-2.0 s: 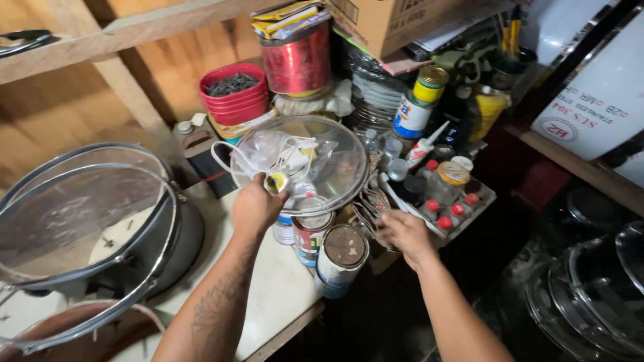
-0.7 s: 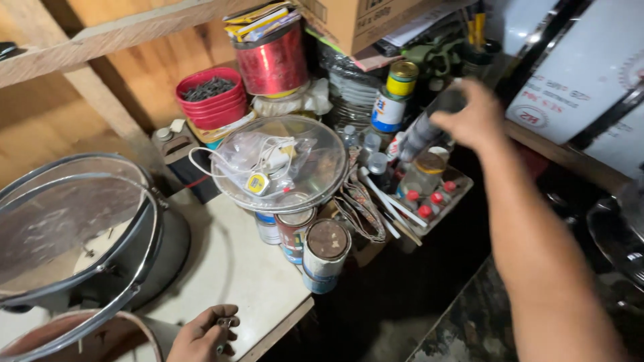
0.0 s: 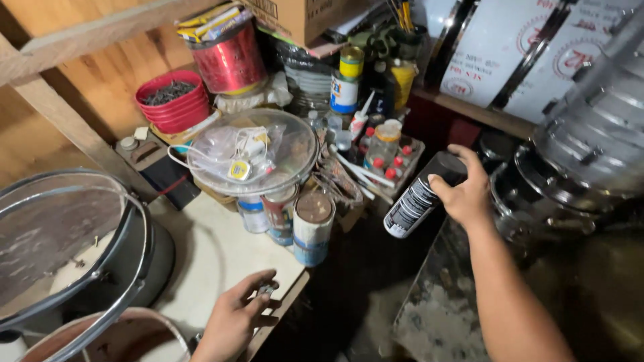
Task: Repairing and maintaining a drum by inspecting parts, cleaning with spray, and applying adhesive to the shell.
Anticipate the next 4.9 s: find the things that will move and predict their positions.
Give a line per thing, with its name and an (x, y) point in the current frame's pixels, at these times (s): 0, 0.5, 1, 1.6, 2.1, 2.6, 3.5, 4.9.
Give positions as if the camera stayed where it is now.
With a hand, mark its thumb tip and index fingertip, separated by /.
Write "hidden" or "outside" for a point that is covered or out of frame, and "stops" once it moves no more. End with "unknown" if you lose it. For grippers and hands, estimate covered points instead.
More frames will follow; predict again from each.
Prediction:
spray paint can: (414, 205) (422, 250) (434, 275) (478, 287) (535, 315) (511, 282) (469, 226) (482, 210)
black spray can cap: (446, 169) (469, 212) (464, 222) (468, 251) (546, 289) (535, 259) (514, 203) (501, 200)
small chrome drum lug: (267, 289) (270, 323) (293, 297) (409, 246) (394, 161) (397, 147) (402, 121) (402, 121)
left hand: (268, 296)/(276, 277) (276, 322)/(285, 309) (296, 306)/(304, 284) (408, 253)/(404, 244) (394, 172)/(395, 165) (389, 134)/(387, 129) (476, 182)/(466, 168) (475, 232)/(482, 196)
right hand: (435, 178)/(450, 150) (468, 221)/(486, 186) (477, 233)/(446, 203) (451, 279)/(442, 247) (521, 310)/(524, 281) unknown

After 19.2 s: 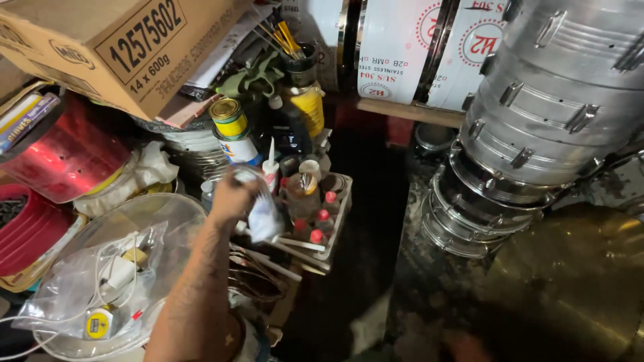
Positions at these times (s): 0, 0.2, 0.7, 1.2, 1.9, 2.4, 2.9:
spray paint can: (261, 209) (265, 234) (268, 245) (259, 240) (253, 228) (252, 226) (250, 231)
left hand: (270, 178)/(259, 176) (276, 197)/(272, 186) (280, 207)/(269, 187) (273, 214)/(255, 188) (273, 199)/(253, 175) (273, 196)/(252, 165) (271, 206)/(258, 174)

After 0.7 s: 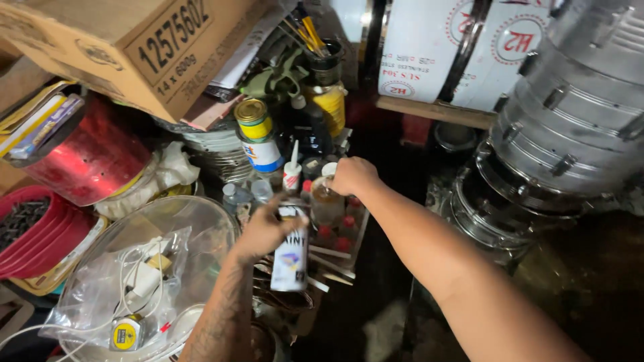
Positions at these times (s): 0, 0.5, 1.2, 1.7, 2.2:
spray paint can: (291, 251) (282, 247) (276, 234) (276, 232) (273, 237)
left hand: (303, 212)/(292, 191) (298, 220)/(277, 192) (298, 205)/(275, 179) (299, 202)/(276, 169) (296, 212)/(281, 178)
right hand: (322, 183)/(342, 176) (327, 184)/(335, 176) (330, 203)/(328, 189) (329, 207)/(325, 187) (331, 207)/(316, 179)

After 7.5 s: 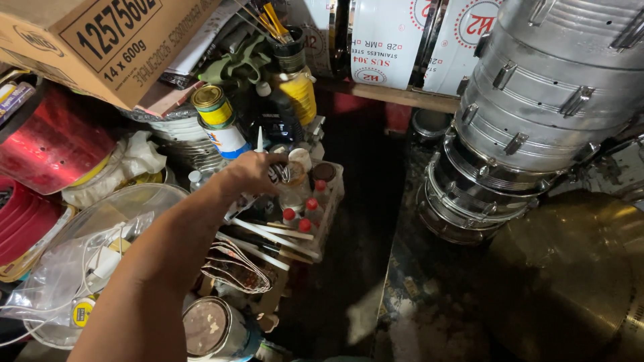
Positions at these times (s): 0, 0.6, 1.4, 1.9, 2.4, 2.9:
spray paint can: hidden hidden (376, 287) (343, 301) (442, 279) (443, 303)
black spray can cap: hidden hidden (391, 336) (363, 346) outside outside
left hand: (278, 195)/(287, 163) (354, 218)/(349, 179) outside/(378, 315) outside/(351, 335) outside outside/(287, 358)

